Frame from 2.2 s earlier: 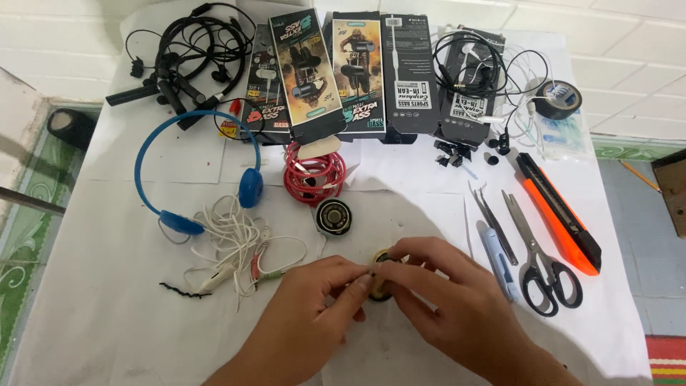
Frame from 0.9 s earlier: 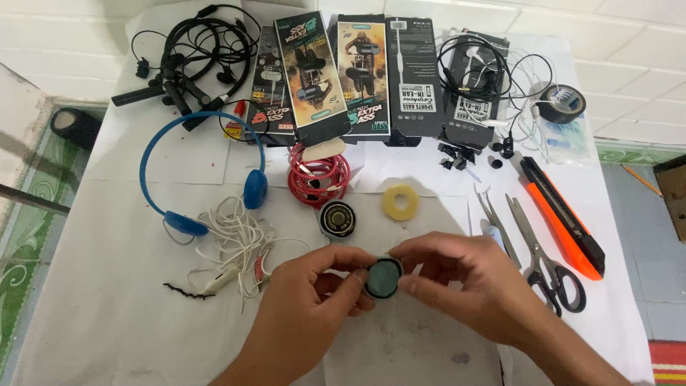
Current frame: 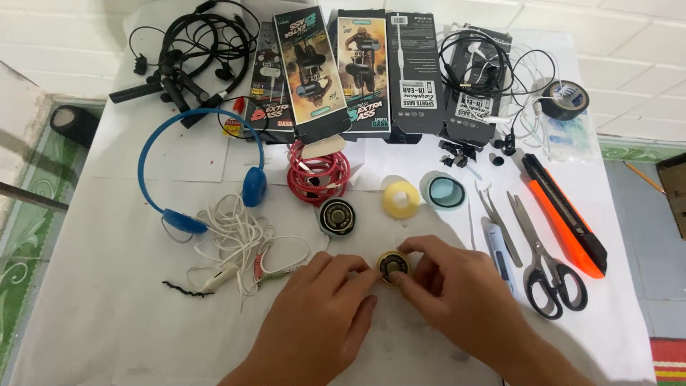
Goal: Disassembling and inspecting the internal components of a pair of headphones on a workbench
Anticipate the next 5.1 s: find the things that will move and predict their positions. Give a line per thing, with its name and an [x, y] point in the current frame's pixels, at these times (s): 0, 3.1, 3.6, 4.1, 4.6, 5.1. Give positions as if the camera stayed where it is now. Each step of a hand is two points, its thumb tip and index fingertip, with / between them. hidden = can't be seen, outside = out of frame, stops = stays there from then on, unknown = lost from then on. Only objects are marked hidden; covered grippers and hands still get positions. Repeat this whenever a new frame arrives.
cream round headphone speaker driver: [392, 267] [375, 291] [378, 287] [397, 257] [412, 251] [429, 238]
curved metal tweezers: [499, 224] [429, 247] [419, 265] [436, 252] [442, 248] [444, 233]
right hand: [396, 278]/[400, 257] [422, 261]/[419, 218] [411, 272]/[413, 268] [410, 264]/[422, 287] [414, 256]/[418, 276] [432, 247]/[420, 252]

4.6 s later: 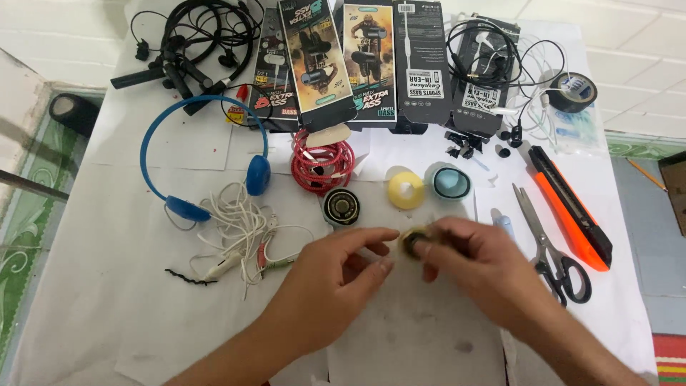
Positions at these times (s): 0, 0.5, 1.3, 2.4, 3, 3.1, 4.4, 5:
cream round headphone speaker driver: [415, 243] [433, 230] [398, 255] [395, 270] [403, 282] [403, 282] [392, 259] [397, 259]
curved metal tweezers: [446, 240] [448, 225] [429, 250] [446, 236] [446, 236] [446, 236] [432, 254] [479, 257]
left hand: [388, 262]/[401, 239] [418, 243]/[398, 243] [382, 252]/[398, 237] [395, 283]/[395, 251] [375, 288]/[391, 268] [375, 293]/[390, 263] [386, 277]/[389, 243] [392, 275]/[393, 240]
right hand: [418, 249]/[421, 269] [435, 240]/[423, 245] [404, 270]/[397, 253] [504, 225]/[503, 212] [462, 234]/[460, 211] [448, 243]/[444, 217] [421, 259]/[405, 250] [476, 272]/[465, 274]

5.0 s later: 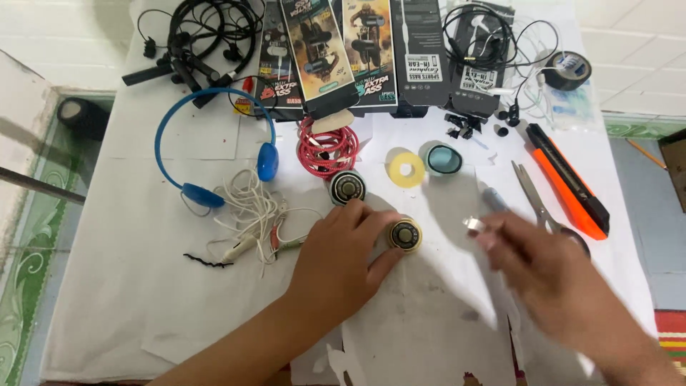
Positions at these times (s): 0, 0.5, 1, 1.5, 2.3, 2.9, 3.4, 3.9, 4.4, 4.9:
cream round headphone speaker driver: [404, 235] [410, 236] [407, 234] [405, 222] [405, 219] stops
curved metal tweezers: [482, 228] [452, 267] [442, 239] [446, 238] [444, 235] [447, 238] [440, 232] [441, 232] [446, 228] [444, 218]
left hand: [400, 250]/[399, 218] [393, 302]/[397, 265] [411, 301]/[419, 249] [410, 292]/[416, 239] [409, 289]/[416, 231] [409, 295]/[413, 229] [405, 296]/[415, 234] [404, 291]/[408, 228] [402, 287]/[414, 227] [401, 282]/[413, 229]
right hand: [479, 243]/[469, 247] [443, 278]/[435, 278] [427, 242]/[415, 218] [436, 237]/[419, 210] [431, 233]/[416, 210] [436, 240]/[419, 210] [434, 234]/[413, 207] [436, 236]/[415, 208] [432, 228]/[412, 206] [433, 228]/[430, 214]

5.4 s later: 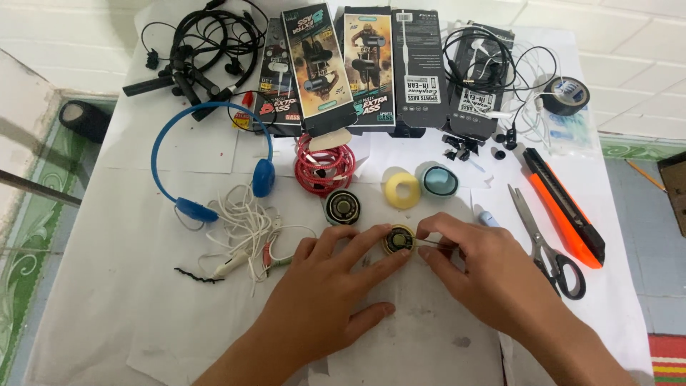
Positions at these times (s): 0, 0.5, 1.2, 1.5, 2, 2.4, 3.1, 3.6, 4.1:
left hand: [391, 307]/[408, 251] [391, 304]/[407, 252] [390, 305]/[406, 252] [385, 298]/[398, 261] [382, 296]/[402, 258] [381, 298]/[400, 260] [381, 298]/[402, 260] stops

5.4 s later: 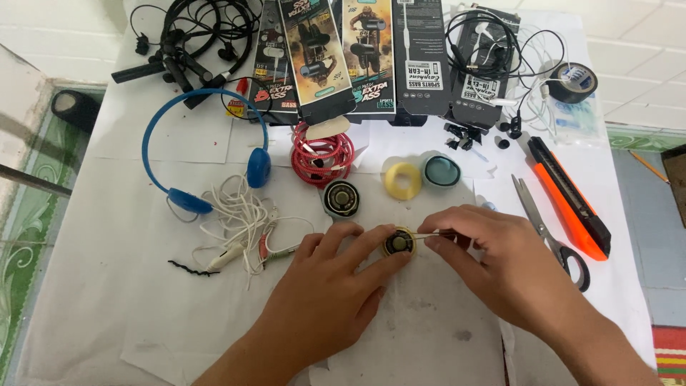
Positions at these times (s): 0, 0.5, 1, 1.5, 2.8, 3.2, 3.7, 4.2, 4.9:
cream round headphone speaker driver: [399, 242] [399, 242] [398, 242] [399, 244] [399, 244] [398, 243] [398, 244] [399, 243] [376, 248]
curved metal tweezers: [435, 235] [436, 239] [436, 239] [436, 241] [435, 245] [439, 243] [437, 243] [437, 242] [413, 252]
left hand: [384, 287]/[408, 254] [383, 288]/[409, 254] [383, 288]/[408, 252] [385, 288]/[409, 258] [382, 290]/[409, 257] [383, 287]/[409, 258] [383, 289]/[409, 258] [384, 290]/[410, 255] [378, 252]/[383, 223]
right hand: [430, 241]/[423, 237] [428, 251]/[416, 237] [429, 247]/[419, 235] [430, 247]/[419, 236] [426, 246]/[422, 247] [429, 249]/[423, 251] [426, 246]/[421, 239] [423, 251]/[419, 240] [402, 258]/[398, 247]

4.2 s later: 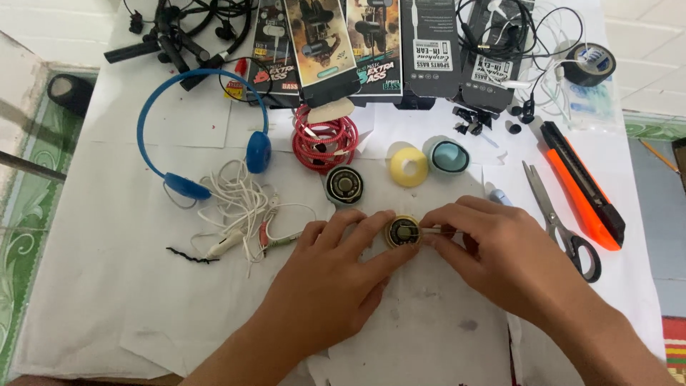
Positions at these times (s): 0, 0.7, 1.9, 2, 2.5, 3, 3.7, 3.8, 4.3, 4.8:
cream round headphone speaker driver: [403, 232] [379, 236] [385, 224] [384, 226] [383, 220] [383, 223] [385, 223] [384, 229] [391, 242] [388, 252]
curved metal tweezers: [442, 231] [417, 241] [434, 231] [433, 231] [428, 235] [424, 238] [425, 247] [422, 247] [431, 258] [431, 258]
left hand: [386, 279]/[414, 244] [382, 240]/[386, 210] [374, 236]/[392, 219] [374, 236]/[391, 221] [377, 234]/[385, 209] [377, 240]/[385, 205] [385, 243]/[387, 193] [384, 235]/[397, 198] [379, 230]/[398, 225] [395, 258]/[397, 224]
right hand: [427, 239]/[423, 228] [405, 246]/[402, 236] [411, 226]/[409, 243] [411, 226]/[411, 247] [406, 234]/[401, 242] [410, 236]/[405, 243] [404, 252]/[411, 258] [402, 253]/[403, 262] [403, 254]/[402, 264] [410, 260]/[396, 269]

